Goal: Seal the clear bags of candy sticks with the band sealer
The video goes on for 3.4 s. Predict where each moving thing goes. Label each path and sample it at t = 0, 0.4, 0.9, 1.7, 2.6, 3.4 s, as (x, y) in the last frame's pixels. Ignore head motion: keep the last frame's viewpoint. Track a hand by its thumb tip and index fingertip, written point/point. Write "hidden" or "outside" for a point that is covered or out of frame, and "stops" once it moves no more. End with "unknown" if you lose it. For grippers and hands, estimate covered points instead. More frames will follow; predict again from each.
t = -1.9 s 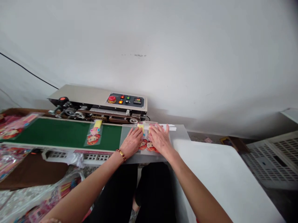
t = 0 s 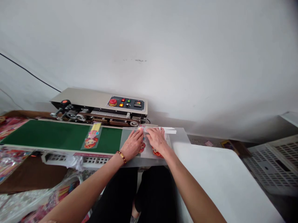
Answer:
clear bag of candy sticks: (142, 141) (142, 141) (142, 141) (91, 135) (91, 135) hidden
clear bag of candy sticks: hidden hidden (157, 143) (141, 139) (75, 133) hidden
clear bag of candy sticks: hidden hidden hidden (158, 144) (138, 139) (79, 133)
clear bag of candy sticks: hidden hidden hidden hidden (159, 143) (139, 140)
right hand: (147, 133)/(144, 131) (145, 126)/(142, 128) (157, 131)/(153, 129) (155, 137)/(153, 132) (160, 141)/(157, 135) (158, 140)/(156, 133)

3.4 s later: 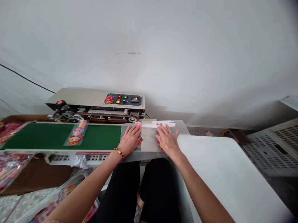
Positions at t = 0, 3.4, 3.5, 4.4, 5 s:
stack of candy stick bags: hidden hidden hidden (160, 143) (154, 135)

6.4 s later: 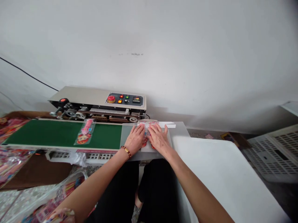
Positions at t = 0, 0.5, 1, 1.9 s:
stack of candy stick bags: (154, 137) (152, 137) (153, 138) (143, 137)
clear bag of pink candy sticks: (142, 136) (107, 134) (69, 131) hidden
clear bag of candy sticks: hidden (143, 136) (130, 135) (59, 130)
clear bag of candy sticks: hidden hidden (151, 137) (114, 133)
left hand: (144, 138)/(146, 129) (125, 134)/(128, 129) (128, 136)/(131, 130) (121, 133)/(124, 129)
right hand: (150, 134)/(147, 129) (142, 133)/(141, 127) (151, 135)/(148, 129) (142, 134)/(142, 127)

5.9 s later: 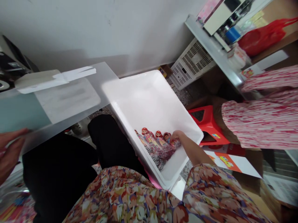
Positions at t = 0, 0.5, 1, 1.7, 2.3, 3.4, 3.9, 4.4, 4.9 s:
stack of candy stick bags: hidden (162, 121) (93, 113) (54, 92) (65, 99) (66, 102) (54, 104) stops
clear bag of pink candy sticks: hidden hidden hidden hidden (31, 105) outside outside hidden hidden
clear bag of pink candy sticks: hidden hidden hidden hidden hidden (36, 109) (4, 111) outside outside

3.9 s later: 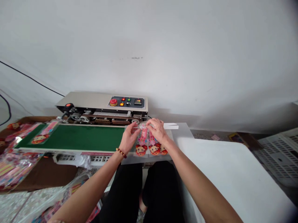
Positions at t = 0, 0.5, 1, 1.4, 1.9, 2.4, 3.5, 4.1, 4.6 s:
clear bag of pink candy sticks: (142, 141) (139, 141) (138, 145) (139, 140) (137, 137) (102, 135) hidden hidden hidden
clear bag of pink candy sticks: hidden hidden hidden hidden (153, 141) (147, 139) (84, 134) (84, 134) hidden
clear bag of pink candy sticks: hidden hidden hidden hidden hidden hidden (148, 139) (125, 136) (86, 134)
left hand: (141, 130)/(139, 124) (143, 130)/(139, 130) (140, 129)/(138, 132) (137, 132)/(138, 127) (137, 136)/(141, 130) (136, 137)/(139, 132) (148, 140)/(150, 132) (125, 137)/(127, 130) (146, 140)/(149, 131)
right hand: (148, 125)/(146, 127) (144, 127)/(145, 127) (143, 129)/(144, 130) (147, 125)/(145, 126) (155, 131)/(153, 130) (147, 134)/(145, 130) (158, 136)/(154, 131) (154, 137)/(151, 132) (159, 135)/(156, 129)

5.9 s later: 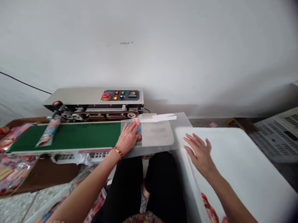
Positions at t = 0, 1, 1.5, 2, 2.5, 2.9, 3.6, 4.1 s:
stack of candy stick bags: hidden outside outside outside (181, 153) (161, 132) (152, 131) (153, 132)
right hand: (189, 146)/(183, 140) outside outside outside (195, 150)/(183, 156) (161, 128)/(158, 126) (158, 124)/(161, 116) (153, 131)/(150, 124)

